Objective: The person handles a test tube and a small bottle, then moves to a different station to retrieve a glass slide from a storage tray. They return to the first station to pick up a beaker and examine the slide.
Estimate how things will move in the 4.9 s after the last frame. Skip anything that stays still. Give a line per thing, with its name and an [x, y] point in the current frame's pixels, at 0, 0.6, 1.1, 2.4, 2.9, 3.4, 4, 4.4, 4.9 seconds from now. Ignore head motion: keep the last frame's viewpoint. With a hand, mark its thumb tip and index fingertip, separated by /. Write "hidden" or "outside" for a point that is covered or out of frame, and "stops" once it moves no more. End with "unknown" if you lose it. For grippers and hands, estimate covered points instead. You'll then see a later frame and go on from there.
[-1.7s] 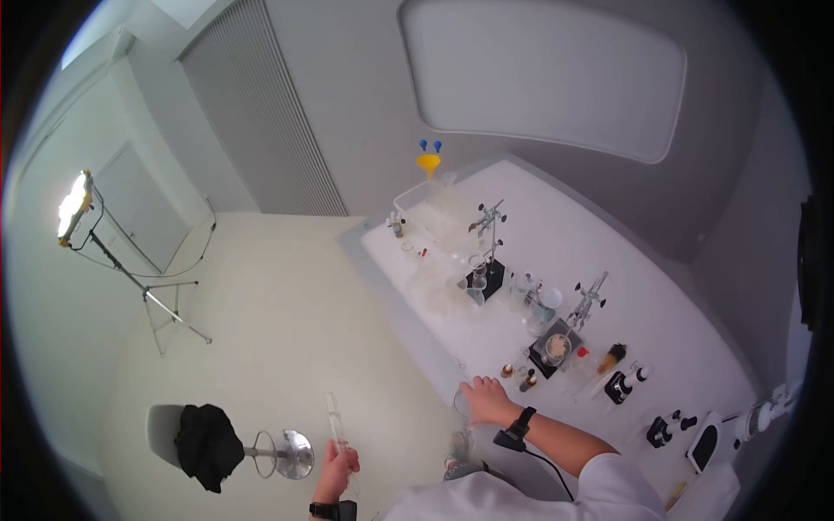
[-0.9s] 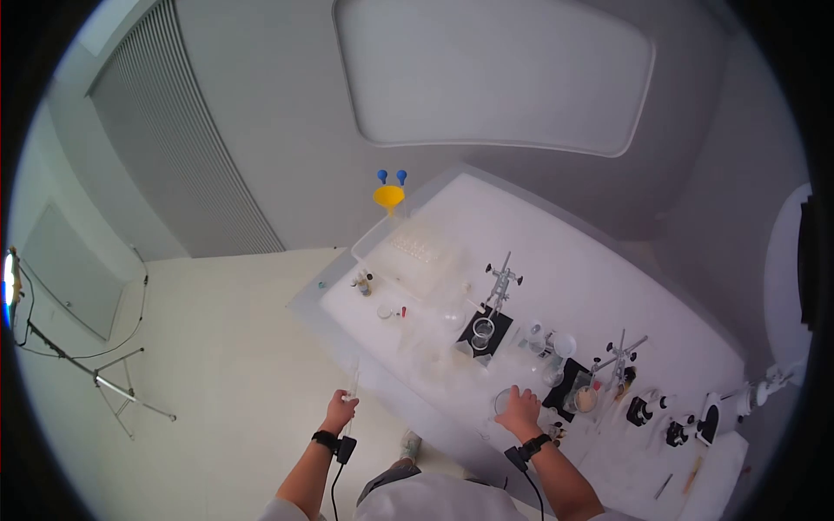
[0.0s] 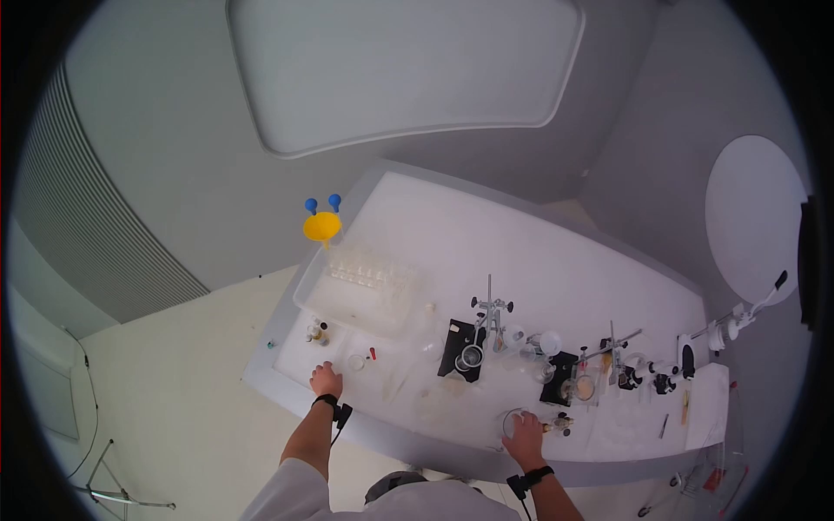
clear glass test tube: [341, 428] [327, 402] stops
large clear beaker: [516, 425] [519, 424] [538, 461] [563, 458] [545, 459] [548, 465] [567, 470] [537, 473] [450, 473]
small clear glass bottle: hidden hidden hidden [598, 451] [600, 427] [584, 413] hidden hidden hidden
left hand: [340, 377]/[329, 365] [362, 442]/[354, 440] [530, 475]/[525, 464] [549, 481]/[547, 481] [529, 477]/[529, 482] [533, 484]/[535, 490] [553, 486]/[548, 488] [523, 491]/[519, 494] [430, 494]/[432, 498]
right hand: [506, 437]/[514, 416] [505, 434]/[511, 433] [544, 461]/[551, 459] [598, 460]/[593, 448] [600, 433]/[602, 422] [581, 417]/[590, 408] [568, 473]/[561, 470] [569, 477]/[557, 475] [492, 432]/[486, 429]

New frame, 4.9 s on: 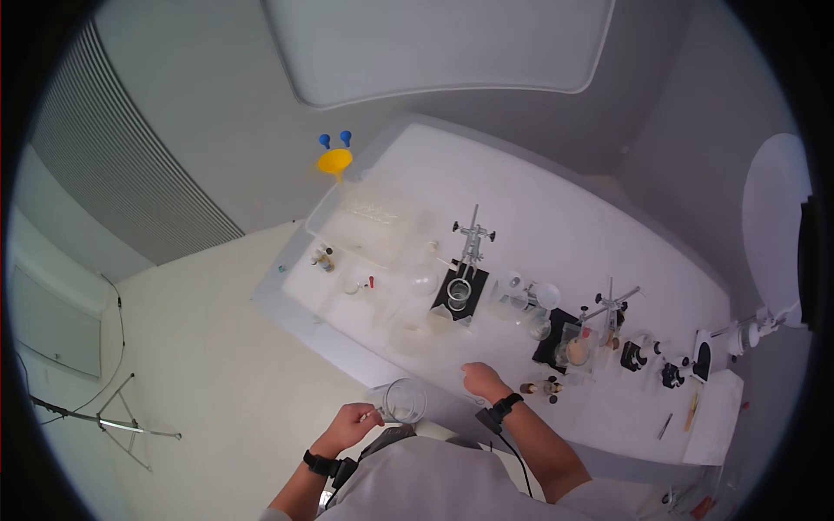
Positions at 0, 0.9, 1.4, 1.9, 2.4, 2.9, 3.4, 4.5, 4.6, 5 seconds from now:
large clear beaker: [404, 400] [382, 380] [349, 359] [343, 337] [346, 328] [364, 340] [364, 313] [379, 320] [380, 318] [388, 315]
small metal wire clip: [464, 375] [463, 393] [463, 393] [463, 393] [463, 393] [463, 393] [463, 393] [463, 393] [463, 393] hidden
left hand: [378, 416]/[381, 423] [356, 388]/[358, 396] [326, 364]/[327, 375] [327, 338]/[324, 353] [331, 333]/[328, 348] [345, 339]/[345, 346] [346, 324]/[345, 334] [365, 332]/[366, 341] [367, 331]/[368, 340] [378, 329]/[377, 336]
right hand: [469, 376]/[465, 372] [381, 388]/[367, 379] [450, 390]/[450, 377] [479, 374]/[484, 367] [481, 374]/[482, 370] [487, 379]/[487, 363] [487, 380]/[487, 362] [481, 376]/[474, 368] [479, 375]/[473, 367] [475, 378]/[467, 370]

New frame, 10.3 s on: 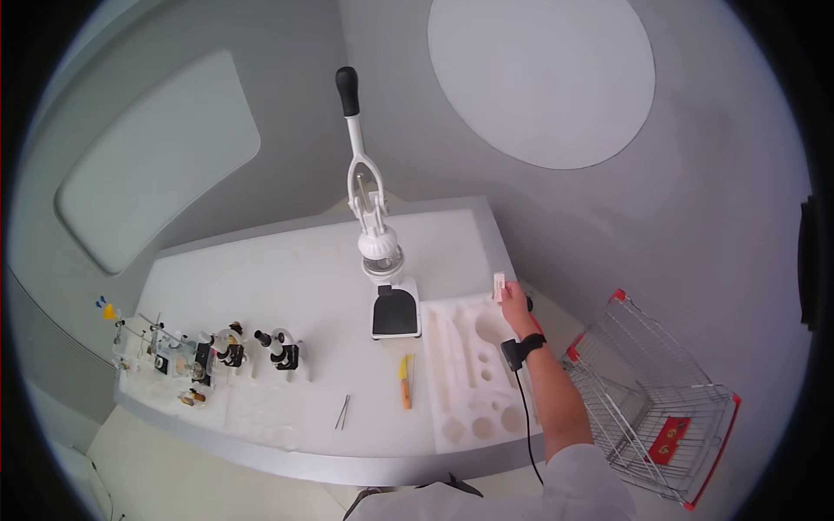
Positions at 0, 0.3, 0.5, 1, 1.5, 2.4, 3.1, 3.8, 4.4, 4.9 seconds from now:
small white glass slide box: hidden [536, 321] [545, 338] [517, 355] [544, 323] [467, 340] [444, 353] [344, 409] [247, 453] [210, 469]

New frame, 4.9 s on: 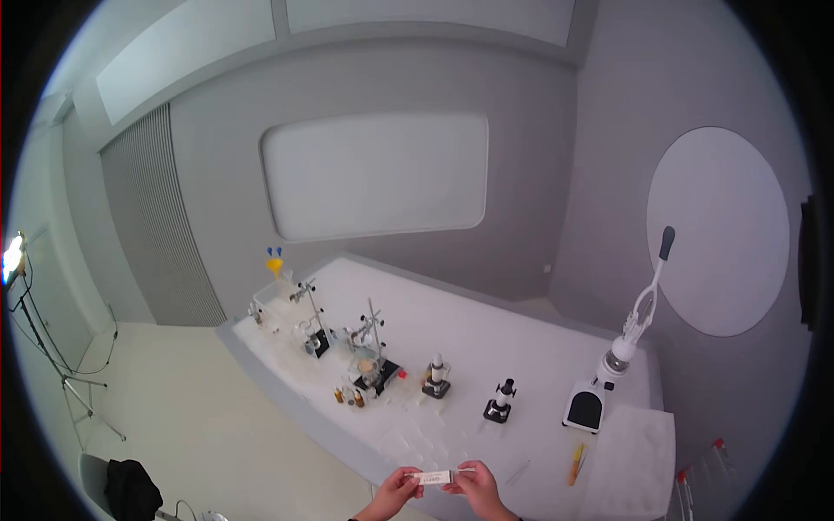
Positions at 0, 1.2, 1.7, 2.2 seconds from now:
left hand: [416, 479]/[421, 474] [433, 486]/[435, 471] [437, 479]/[441, 462] [427, 469]/[430, 456]
right hand: [455, 477]/[455, 469] [442, 476]/[434, 474] [455, 477]/[448, 473] [469, 471]/[467, 467]

